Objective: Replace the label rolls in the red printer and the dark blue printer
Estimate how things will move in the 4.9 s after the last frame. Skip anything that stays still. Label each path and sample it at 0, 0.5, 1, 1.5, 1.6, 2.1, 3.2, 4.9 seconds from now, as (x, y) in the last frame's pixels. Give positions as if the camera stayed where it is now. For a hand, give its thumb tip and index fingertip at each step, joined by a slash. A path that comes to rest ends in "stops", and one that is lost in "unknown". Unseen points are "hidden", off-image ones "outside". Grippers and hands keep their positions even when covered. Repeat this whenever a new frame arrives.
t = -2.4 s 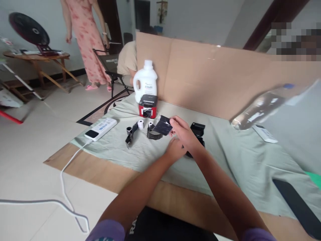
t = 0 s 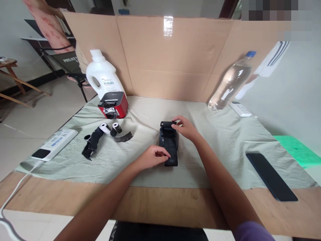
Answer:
dark blue printer: (169, 141) (169, 141) (168, 142) (168, 141) (168, 140) (167, 140) (227, 119) (226, 120)
red printer with black lid: (114, 106) (114, 106) (114, 106) (114, 106) (114, 106) (114, 106) (114, 106) (127, 97)
left hand: (170, 159)/(170, 159) (171, 160)/(171, 160) (169, 159)/(170, 160) (161, 144)/(163, 142) (159, 140)/(161, 134) (163, 153)/(160, 132) (224, 129)/(220, 117) (114, 95)/(119, 98)
right hand: (172, 125)/(172, 122) (172, 132)/(170, 128) (171, 134)/(170, 127) (171, 135)/(170, 127) (170, 135)/(170, 127) (178, 137)/(173, 132) (244, 117)/(232, 117) (128, 104)/(140, 88)

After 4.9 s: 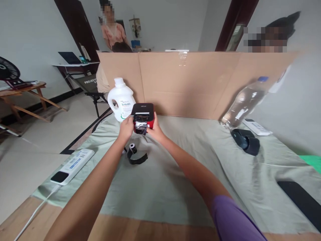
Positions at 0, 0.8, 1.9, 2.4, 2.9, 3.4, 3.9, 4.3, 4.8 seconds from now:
red printer with black lid: (143, 118) (187, 148) (185, 149) (185, 149) (186, 150) (187, 153) (186, 149) (186, 148) (186, 151)
left hand: (133, 118)/(137, 119) (182, 161)/(176, 144) (181, 164)/(176, 154) (181, 163)/(173, 153) (181, 163)/(175, 151) (181, 163)/(175, 152) (181, 163)/(176, 151) (181, 164)/(177, 151) (183, 165)/(177, 149)
right hand: (146, 126)/(157, 110) (190, 165)/(201, 144) (191, 165)/(200, 146) (191, 166)/(199, 146) (191, 166)/(201, 144) (208, 146)/(201, 133) (189, 142)/(184, 142) (182, 148)/(184, 147) (154, 120)/(157, 125)

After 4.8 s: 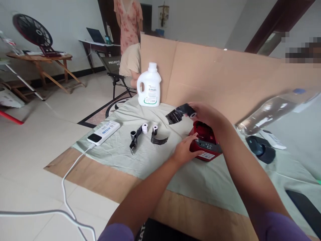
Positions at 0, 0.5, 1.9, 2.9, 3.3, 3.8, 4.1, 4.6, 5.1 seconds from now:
black label roll with white core: (187, 110) (150, 109) (149, 118) stops
black label roll with white streaks: (144, 128) (144, 128) (186, 128) (200, 132) (209, 135) (207, 136) (206, 139) (209, 141) hidden
right hand: (192, 107)/(191, 112) (150, 108)/(150, 105) (194, 129)/(191, 126) (206, 136)/(204, 132) (211, 137)/(205, 133) (211, 136)/(205, 133) (207, 138)/(203, 136) (226, 121)/(220, 123) (218, 141)/(218, 129)

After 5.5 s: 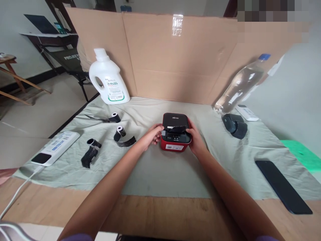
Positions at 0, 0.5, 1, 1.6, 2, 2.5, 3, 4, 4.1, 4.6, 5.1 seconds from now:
red printer with black lid: (176, 133) (175, 133) (175, 133) (176, 133) (177, 133) (177, 133) (170, 127) (116, 107) stops
black label roll with white core: (115, 118) (115, 118) (115, 118) (115, 118) (113, 118) (107, 140) stops
left hand: (164, 127)/(164, 127) (164, 130)/(164, 127) (164, 128)/(163, 128) (146, 118)/(147, 119) (113, 120)/(115, 116) (117, 131)/(119, 124) (155, 121)/(159, 115) (99, 100)/(102, 99) (92, 97)/(92, 92) (171, 161)/(174, 149) (225, 121)/(222, 117)
right hand: (187, 130)/(185, 116) (187, 130)/(185, 117) (187, 128)/(184, 117) (189, 128)/(186, 120) (189, 128)/(185, 121) (190, 131)/(186, 123) (169, 140)/(172, 127) (118, 115)/(122, 102) (126, 118)/(131, 106) (216, 141)/(215, 140) (252, 123)/(243, 124)

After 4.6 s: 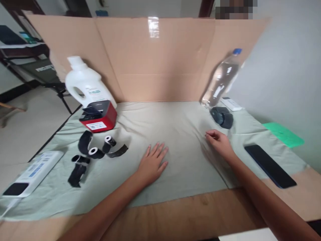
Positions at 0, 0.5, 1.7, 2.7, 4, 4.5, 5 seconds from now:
dark blue printer: (221, 116) (219, 117) (163, 140) (162, 140) (163, 139) (163, 135) (164, 135)
left hand: (166, 163)/(168, 150) (212, 114)/(209, 111) (158, 144)/(157, 135) (150, 144)/(156, 137) (156, 140)/(157, 133) stops
right hand: (206, 135)/(206, 134) (236, 113)/(229, 115) (173, 141)/(169, 135) (174, 142)/(169, 136) (173, 137)/(169, 131) (171, 127)/(168, 125) (165, 136)/(163, 132)

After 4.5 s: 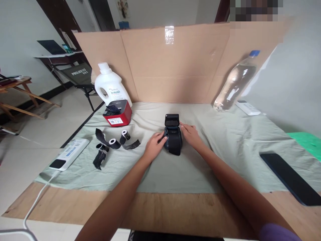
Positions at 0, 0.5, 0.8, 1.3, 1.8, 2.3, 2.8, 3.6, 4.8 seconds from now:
black label roll with wide tail: (173, 133) (171, 131) (173, 119) (112, 146) (112, 154) stops
small black label roll with curled tail: (126, 135) (126, 135) (126, 135) (126, 135) (127, 134) (128, 134) (175, 115) (173, 129) (173, 133)
left hand: (166, 137)/(167, 131) (166, 137)/(166, 131) (163, 136)/(167, 132) (166, 138)/(164, 132) (169, 141)/(165, 131) (168, 141)/(166, 132) (168, 140)/(165, 131) (170, 147)/(175, 143) (172, 154)/(176, 151)
right hand: (181, 126)/(178, 125) (175, 135)/(173, 131) (175, 122)/(174, 120) (113, 146)/(109, 145) (110, 142)/(111, 139) (128, 132)/(128, 130) (180, 118)/(183, 110) (177, 129)/(174, 126) (177, 121)/(176, 120)

